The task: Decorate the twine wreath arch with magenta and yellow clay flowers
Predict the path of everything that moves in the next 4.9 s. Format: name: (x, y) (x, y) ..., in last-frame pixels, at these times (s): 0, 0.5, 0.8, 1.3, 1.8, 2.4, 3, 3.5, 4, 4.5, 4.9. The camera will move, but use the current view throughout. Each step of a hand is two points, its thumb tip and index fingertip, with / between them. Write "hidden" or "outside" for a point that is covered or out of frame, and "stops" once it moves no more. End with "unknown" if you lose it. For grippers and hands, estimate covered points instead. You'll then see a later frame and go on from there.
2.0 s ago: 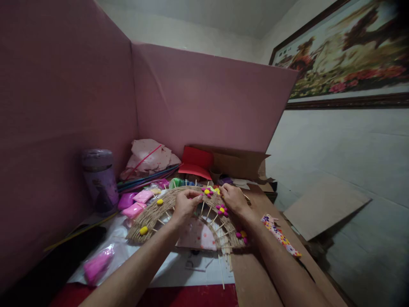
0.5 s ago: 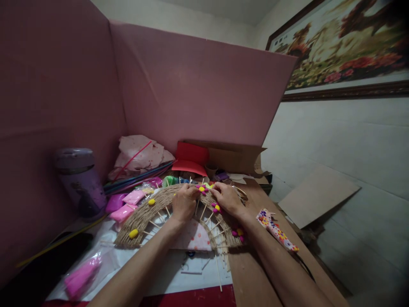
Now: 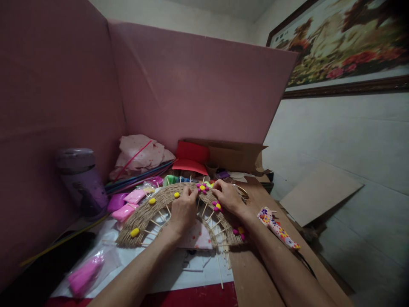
left hand: (194, 197)/(199, 191) (194, 200)/(199, 189) (194, 201)/(200, 190) (193, 201)/(201, 190) (199, 200)/(208, 192) (193, 199)/(201, 187) (191, 193)/(193, 189) (192, 194)/(197, 185) (194, 196)/(201, 188) (185, 191)/(188, 185) (190, 214)/(186, 210)
right hand: (214, 189)/(213, 191) (216, 190)/(212, 191) (217, 191)/(212, 192) (217, 191)/(212, 193) (217, 191)/(212, 193) (217, 191)/(212, 193) (216, 191)/(212, 192) (216, 191)/(212, 192) (216, 191)/(212, 193) (216, 191)/(213, 193) (207, 192)/(203, 196)

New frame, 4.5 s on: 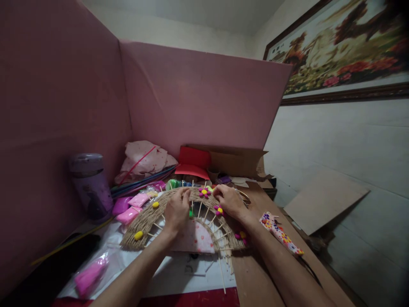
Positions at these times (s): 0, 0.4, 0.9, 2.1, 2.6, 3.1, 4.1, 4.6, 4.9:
small magenta clay piece: hidden (182, 218) hidden (198, 232) (195, 231) (196, 231) (196, 232) (207, 224) (199, 227)
left hand: (188, 195)/(191, 189) (193, 217)/(189, 214) (197, 224)/(195, 221) (199, 233)/(193, 224) (197, 233)/(193, 225) (196, 227)/(194, 224) (200, 235)/(194, 227) (193, 221)/(194, 222) (198, 225)/(198, 228)
right hand: (218, 195)/(215, 197) (209, 196)/(205, 199) (195, 232)/(194, 229) (197, 235)/(193, 233) (197, 236)/(192, 234) (201, 234)/(196, 232) (198, 239)/(194, 237) (210, 222)/(208, 221) (201, 227)/(203, 228)

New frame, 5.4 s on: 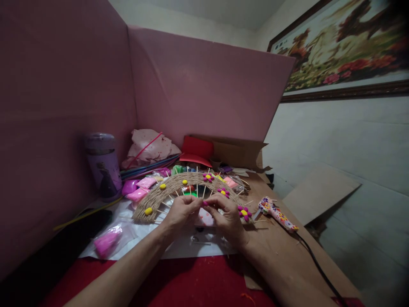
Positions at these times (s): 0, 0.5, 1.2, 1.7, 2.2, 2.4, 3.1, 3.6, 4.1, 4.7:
left hand: (205, 197)/(198, 210) (206, 200)/(202, 208) (197, 202)/(199, 200) (204, 200)/(203, 199) (206, 199)/(202, 209) (205, 199)/(200, 210) stops
right hand: (205, 206)/(204, 205) (205, 206)/(203, 206) (210, 198)/(210, 196) (206, 202)/(206, 200) (206, 204)/(205, 203) (206, 205)/(204, 203) (205, 206)/(202, 204) (206, 205)/(205, 206) stops

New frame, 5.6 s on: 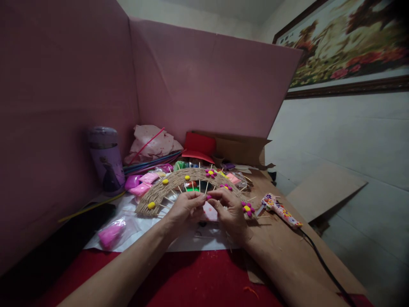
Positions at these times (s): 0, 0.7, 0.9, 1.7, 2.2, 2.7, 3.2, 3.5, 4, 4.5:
right hand: (209, 200)/(208, 197) (209, 199)/(208, 200) (209, 199)/(208, 199) (211, 198)/(208, 198) (212, 202)/(207, 187) (210, 202)/(207, 198) stops

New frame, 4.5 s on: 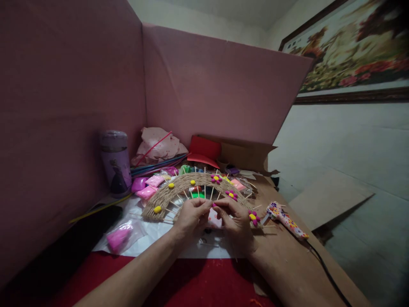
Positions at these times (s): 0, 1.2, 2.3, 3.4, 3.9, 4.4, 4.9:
small magenta clay piece: (214, 206) (212, 198) (196, 184) hidden hidden hidden hidden
left hand: (216, 200)/(212, 208) (202, 191)/(203, 197) unknown
right hand: (216, 208)/(213, 206) (214, 199)/(211, 199) (198, 185)/(196, 187) (205, 185)/(200, 183) (203, 184)/(199, 185) stops

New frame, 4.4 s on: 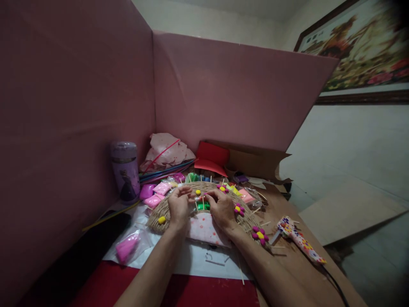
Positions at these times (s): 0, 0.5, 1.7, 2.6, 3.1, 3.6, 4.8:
left hand: (190, 199)/(190, 189) (193, 209)/(191, 196) (196, 195)/(196, 186) (194, 198)/(192, 182) (195, 198)/(193, 187) (195, 199)/(194, 186) (201, 198)/(200, 197)

